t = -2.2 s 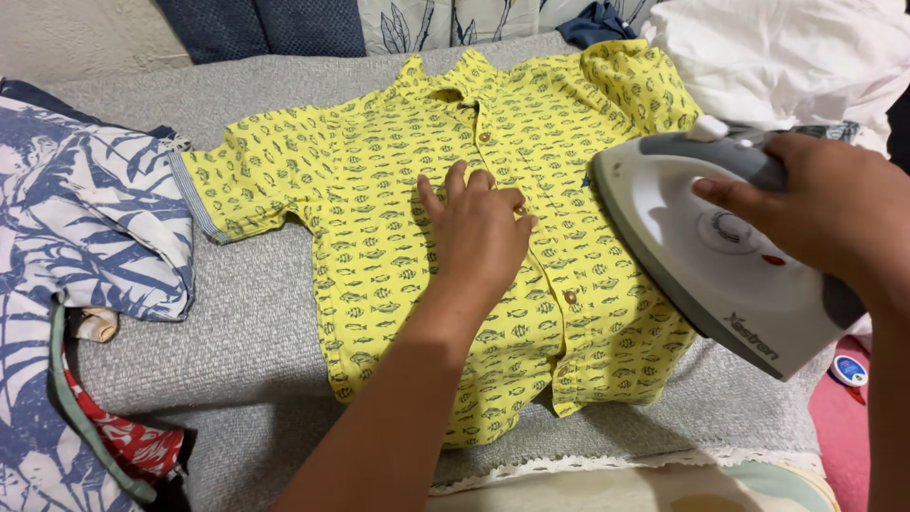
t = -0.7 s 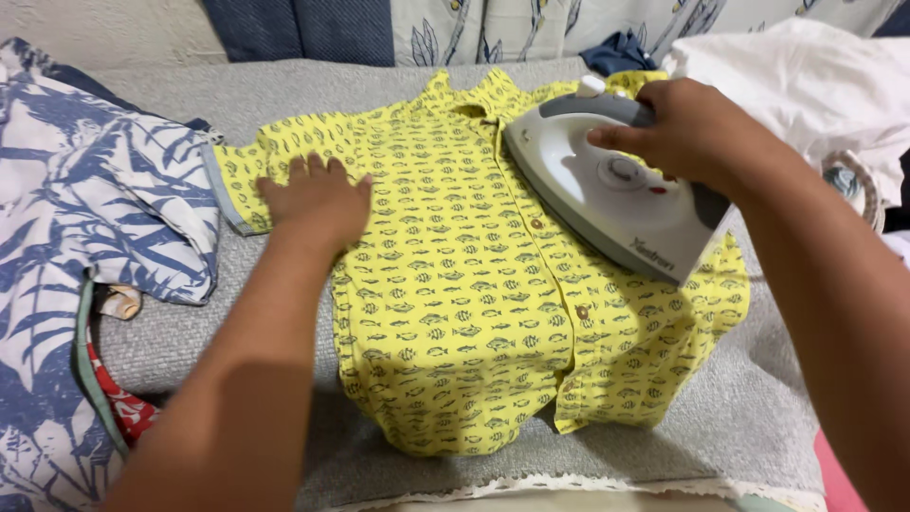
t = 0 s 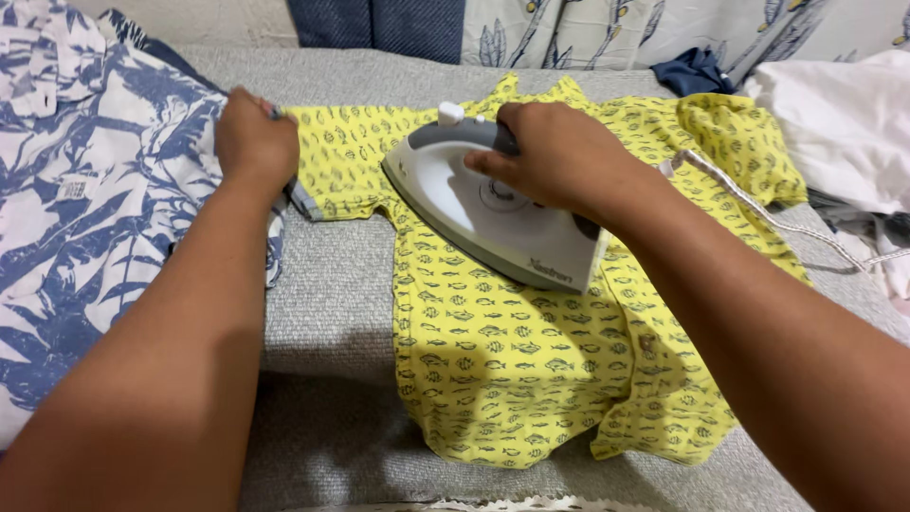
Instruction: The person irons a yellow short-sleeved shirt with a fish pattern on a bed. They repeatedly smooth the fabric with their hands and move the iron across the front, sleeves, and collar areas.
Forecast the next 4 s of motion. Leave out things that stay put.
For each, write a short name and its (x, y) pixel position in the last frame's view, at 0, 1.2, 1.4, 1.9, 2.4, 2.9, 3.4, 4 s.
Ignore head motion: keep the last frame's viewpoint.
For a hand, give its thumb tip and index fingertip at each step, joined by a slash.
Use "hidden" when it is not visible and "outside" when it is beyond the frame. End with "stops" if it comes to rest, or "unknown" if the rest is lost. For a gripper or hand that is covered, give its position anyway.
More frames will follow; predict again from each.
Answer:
white and gray clothes iron: (499, 199) (464, 189) (432, 168) (399, 156) (406, 153) (449, 152) (465, 186) (496, 170)
left hand: (288, 122)/(268, 118) (278, 163)/(274, 144) (274, 162)/(265, 132) (267, 175)/(243, 130) (258, 166)/(243, 127) (321, 169)/(324, 176) (350, 177)/(352, 187) (346, 181)/(348, 192)
right hand: (468, 166)/(508, 159) (428, 157)/(462, 144) (404, 138)/(434, 122) (371, 127)/(400, 100) (383, 125)/(408, 100) (416, 110)/(456, 89) (437, 146)/(482, 131) (465, 123)/(509, 124)

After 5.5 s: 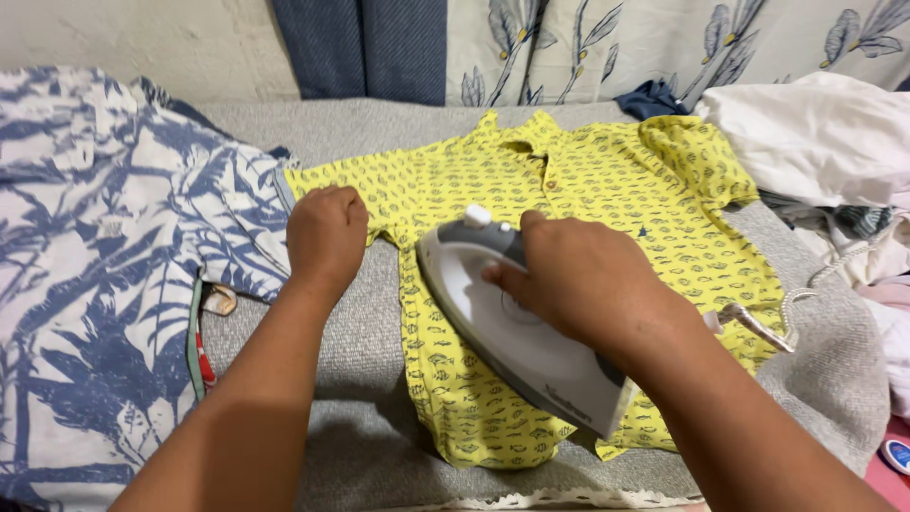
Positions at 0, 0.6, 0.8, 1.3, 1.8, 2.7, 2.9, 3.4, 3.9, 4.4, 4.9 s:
white and gray clothes iron: (523, 316) (717, 251) (726, 269) (649, 211) (648, 202) (687, 235) (684, 222) (706, 269) (696, 260) (678, 209) (683, 213)
left hand: (355, 201)/(354, 215) (490, 207)/(494, 204) (547, 238)/(525, 218) (560, 240)/(527, 203) (559, 237)/(526, 201) (558, 242)/(521, 205) (555, 245)/(518, 206) stops
right hand: (488, 276)/(538, 260) (689, 198)/(747, 222) (694, 217)/(751, 242) (626, 173)/(669, 184) (625, 168)/(664, 176) (669, 195)/(715, 205) (664, 181)/(713, 183) (683, 223)/(731, 230) (677, 218)/(725, 215) (663, 175)/(698, 179) (663, 179)/(699, 178)

